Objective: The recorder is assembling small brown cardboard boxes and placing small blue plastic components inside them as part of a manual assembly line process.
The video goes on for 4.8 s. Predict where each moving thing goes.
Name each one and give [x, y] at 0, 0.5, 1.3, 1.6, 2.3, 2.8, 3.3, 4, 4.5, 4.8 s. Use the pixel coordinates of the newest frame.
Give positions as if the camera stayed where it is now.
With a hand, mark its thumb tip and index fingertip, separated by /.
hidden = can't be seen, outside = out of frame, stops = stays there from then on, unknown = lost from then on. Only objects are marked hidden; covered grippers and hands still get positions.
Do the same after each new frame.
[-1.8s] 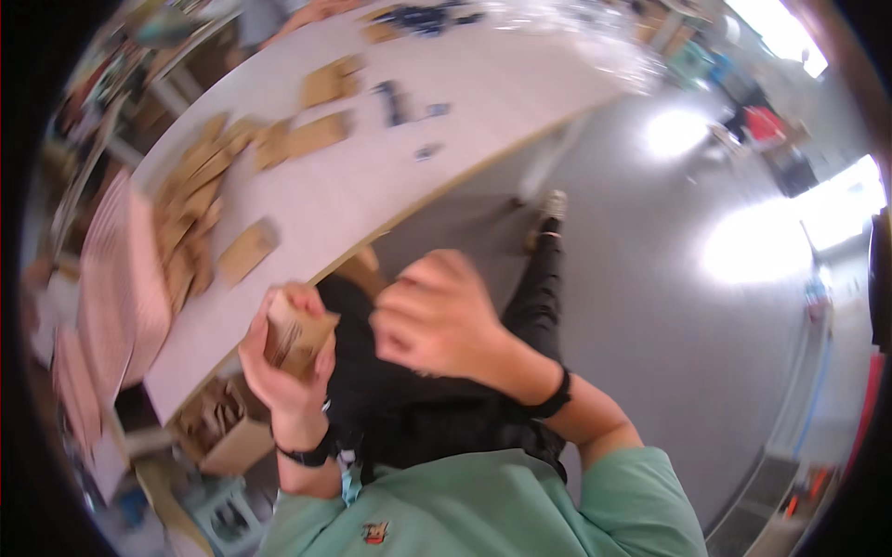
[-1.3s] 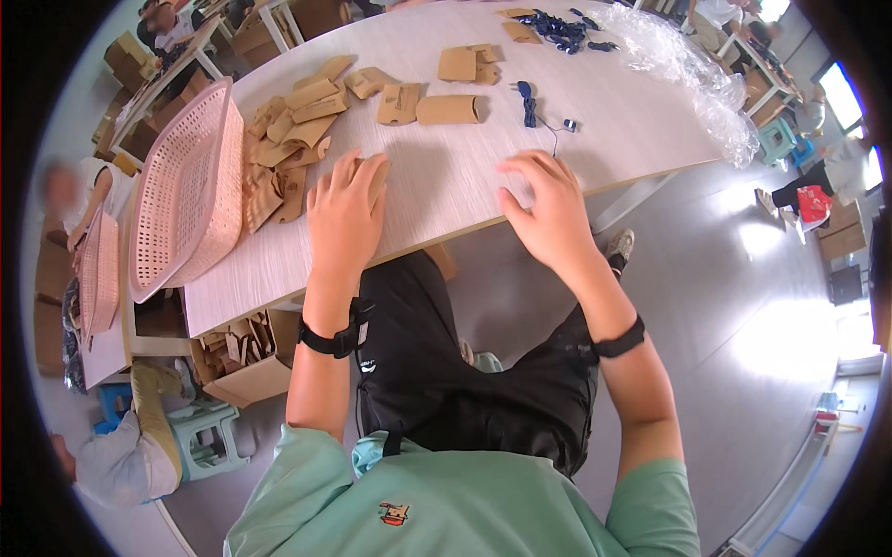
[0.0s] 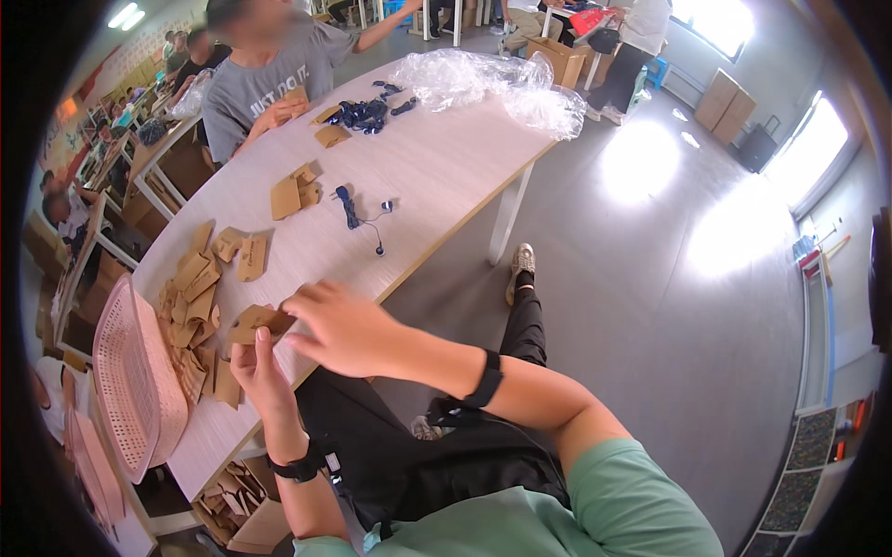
brown cardboard pillow box: [261, 324] [281, 332] [283, 334] [315, 377] [366, 394] [368, 396] [353, 387] [373, 393] [374, 382] [377, 385]
bundled blue earphones: [351, 210] [351, 210] [338, 226] [352, 307] [394, 364] [406, 367] [389, 371] [407, 380] [411, 372] [412, 373]
left hand: [259, 327]/[260, 313] [300, 321]/[296, 315] [301, 327]/[305, 319] [343, 365]/[331, 355] [390, 390]/[384, 372] [401, 391]/[394, 378] [378, 384]/[384, 375] [403, 401]/[408, 383] [401, 380]/[402, 370] [411, 386]/[409, 369]
right hand: [295, 340]/[290, 306] [603, 153]/[668, 96] [351, 234]/[355, 237] [373, 317]/[362, 316] [410, 348]/[395, 352] [420, 348]/[407, 349] [415, 370]/[407, 367] [433, 359]/[412, 359] [422, 379]/[427, 378] [417, 384]/[428, 378]

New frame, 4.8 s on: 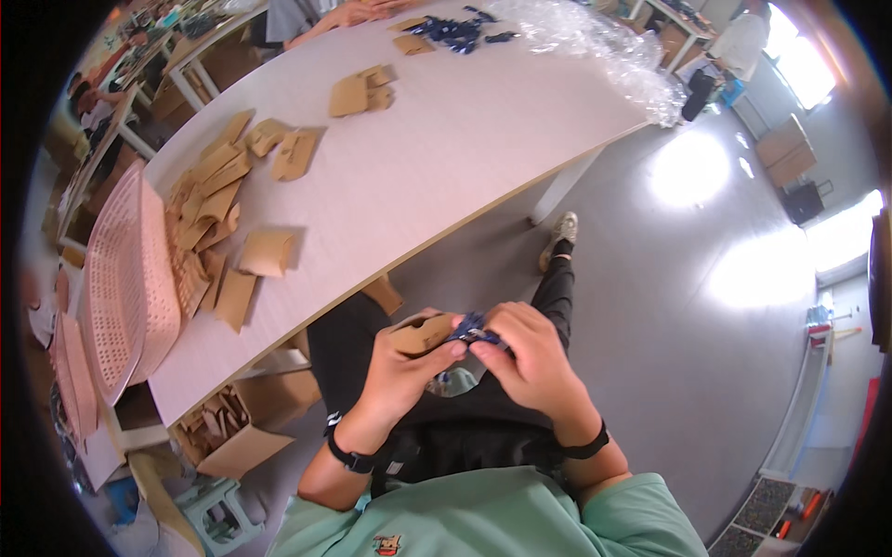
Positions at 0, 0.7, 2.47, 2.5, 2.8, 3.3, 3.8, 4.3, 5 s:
brown cardboard pillow box: [421, 336] [412, 346] [484, 355] [484, 355] [474, 370] [475, 381] [466, 376] [457, 386] [454, 383]
bundled blue earphones: [471, 331] [460, 350] [554, 316] [554, 316] [556, 311] [533, 326] [523, 333] [531, 333] [532, 329]
left hand: [463, 345]/[464, 324] [442, 356]/[446, 342] [506, 371]/[512, 338] [504, 374]/[512, 341] [493, 379]/[511, 361] [475, 368]/[505, 353] [475, 381]/[499, 369] [454, 371]/[485, 370] [447, 368]/[481, 364]
right hand: [472, 345]/[487, 341] [469, 369]/[483, 357] [589, 284]/[544, 300] [590, 284]/[544, 299] [591, 277]/[539, 291] [570, 293]/[515, 308] [559, 303]/[503, 318] [566, 305]/[516, 319] [566, 299]/[517, 314]

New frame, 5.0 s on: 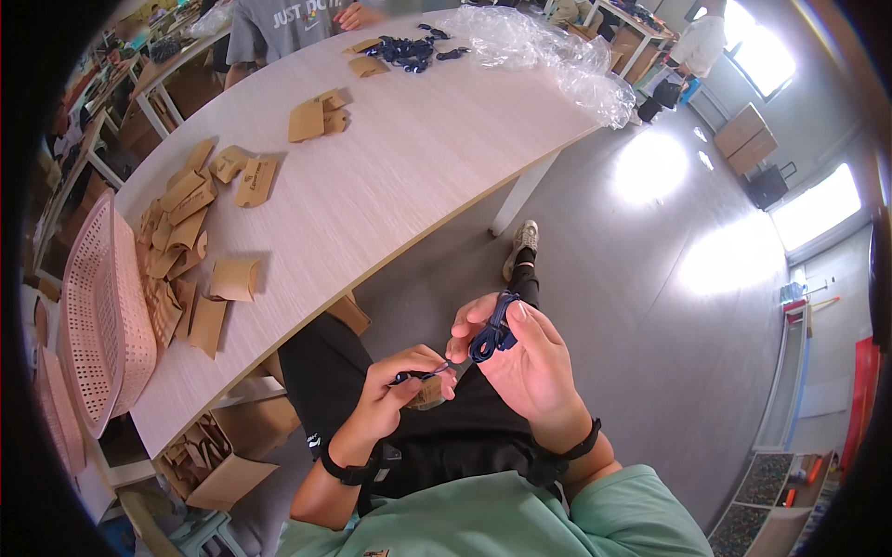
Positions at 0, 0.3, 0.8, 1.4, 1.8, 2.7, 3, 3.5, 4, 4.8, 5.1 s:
brown cardboard pillow box: [424, 391] [422, 391] [423, 386] [419, 390] [414, 387] [424, 390] [434, 385] [428, 388] [425, 388] [424, 389] [412, 368]
bundled blue earphones: [493, 333] [488, 336] [474, 343] [462, 359] [467, 364] [480, 362] [472, 365] [451, 371] [448, 368] [440, 372] [413, 358]
left hand: [416, 378]/[448, 371] [407, 371]/[450, 369] [425, 380]/[446, 364] [446, 390]/[453, 376] [442, 392]/[446, 374] [452, 395]/[456, 379] [463, 392]/[472, 366] [466, 401]/[469, 373] [460, 404]/[463, 382] [458, 398]/[461, 377] [447, 367]/[448, 355]
right hand: [522, 301]/[475, 318] [516, 309]/[468, 322] [499, 324]/[453, 331] [471, 347]/[437, 358] [466, 368]/[437, 367] [488, 359]/[453, 362] [475, 359]/[445, 358] [452, 367]/[420, 368] [445, 365]/[413, 352] [432, 385]/[398, 367] [425, 363]/[392, 342]

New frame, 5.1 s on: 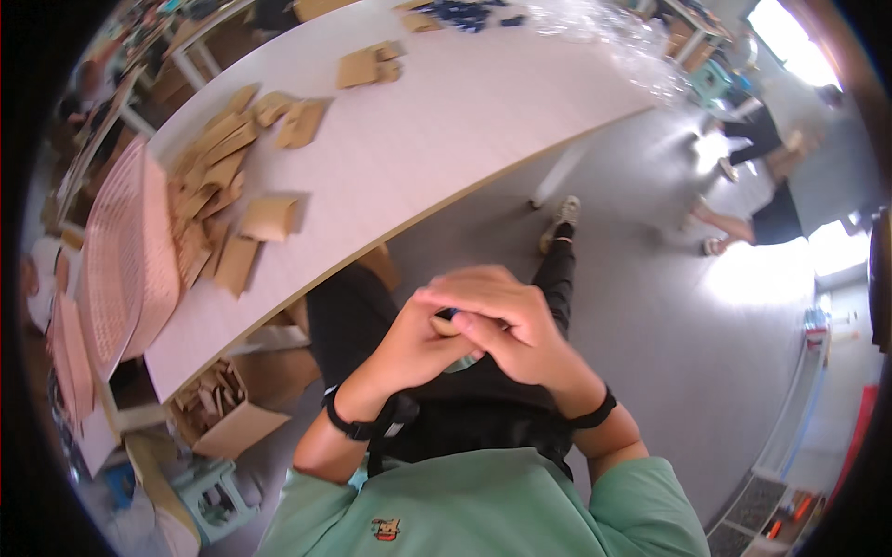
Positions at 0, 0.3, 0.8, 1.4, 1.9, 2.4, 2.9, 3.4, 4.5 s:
brown cardboard pillow box: [446, 324] [406, 261] [363, 209] [358, 206] [347, 211] [329, 215] [330, 217] [345, 205] [370, 171]
bundled blue earphones: [449, 313] [415, 255] [360, 205] [354, 200] [342, 203] [324, 205] [324, 208] [341, 198] [359, 164]
left hand: [482, 328]/[484, 315] [449, 260]/[452, 245] [409, 210]/[410, 195] [406, 206]/[405, 197] [378, 210]/[376, 201] [357, 209]/[354, 203] [352, 207]/[350, 205] [365, 204]/[359, 185] [385, 181]/[368, 153]
right hand: [462, 319]/[431, 293] [412, 267]/[390, 241] [376, 211]/[367, 195] [374, 207]/[366, 194] [361, 212]/[361, 195] [346, 215]/[358, 208] [349, 213]/[353, 208] [354, 212]/[368, 190] [382, 174]/[373, 165]

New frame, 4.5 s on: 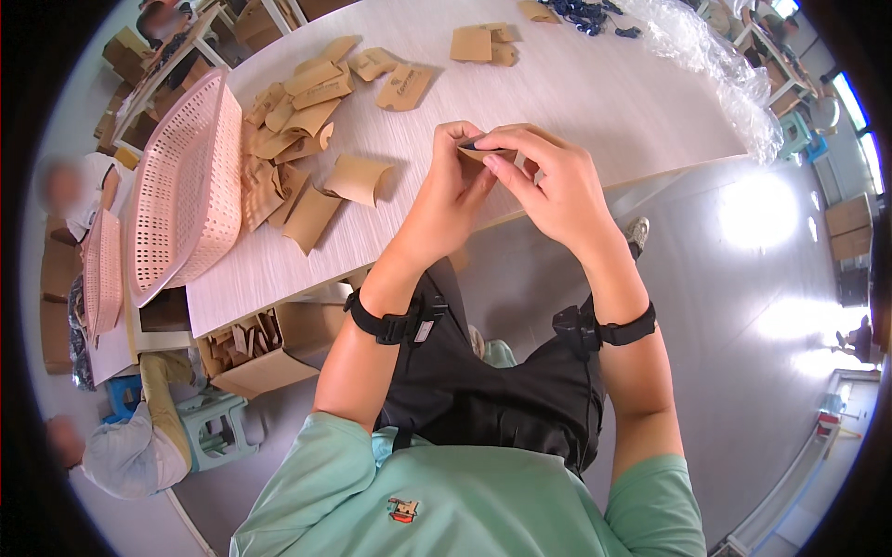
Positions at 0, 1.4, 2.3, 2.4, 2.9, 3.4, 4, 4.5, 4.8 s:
brown cardboard pillow box: [481, 153] [479, 138] [500, 244] [505, 244] [498, 265] [497, 285] [508, 280] [543, 268] [536, 301]
left hand: [492, 167]/[480, 134] [470, 131]/[488, 117] [516, 265]/[518, 237] [516, 267]/[525, 221] [507, 284]/[513, 243] [515, 311]/[522, 289] [528, 304]/[536, 270] [518, 283]/[561, 222] [524, 269]/[551, 265]
right hand: [495, 160]/[487, 148] [499, 135]/[468, 129] [526, 238]/[535, 226] [525, 239]/[534, 228] [529, 269]/[539, 269] [544, 295]/[559, 292] [543, 292]/[540, 273] [571, 272]/[567, 257] [582, 292]/[571, 292]

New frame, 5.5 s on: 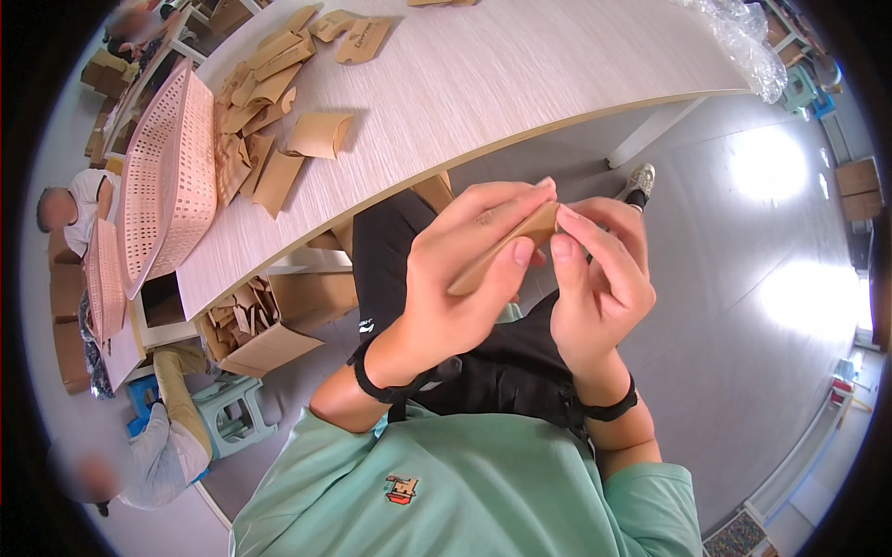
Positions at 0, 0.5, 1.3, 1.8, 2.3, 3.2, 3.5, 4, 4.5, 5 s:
brown cardboard pillow box: [319, 134] [319, 134] [319, 134] [319, 134] [319, 134] [319, 134] [319, 134] [333, 125] [351, 301] hidden
brown cardboard pillow box: [506, 246] [530, 273] [509, 260] [550, 248] [534, 313] [401, 311] [269, 198] [268, 193] [327, 318] hidden
brown cardboard pillow box: [277, 181] [277, 181] [277, 181] [277, 181] [277, 181] [277, 181] [277, 181] [283, 181] [319, 300] hidden
left hand: [519, 235]/[546, 193] [530, 257]/[545, 216] [528, 229]/[534, 237] [524, 270]/[535, 199] [560, 317]/[568, 265] [401, 302]/[445, 282] [292, 186]/[254, 168] [292, 206]/[265, 168] [336, 311]/[337, 265] [326, 217]/[340, 208]
right hand: [547, 238]/[555, 224] [569, 241]/[577, 232] [557, 266]/[581, 209] [551, 275]/[601, 230] [584, 289]/[603, 277] [481, 290]/[486, 296] [411, 182]/[405, 155] [349, 153]/[350, 131] [374, 360]/[346, 314] [500, 327]/[489, 283]

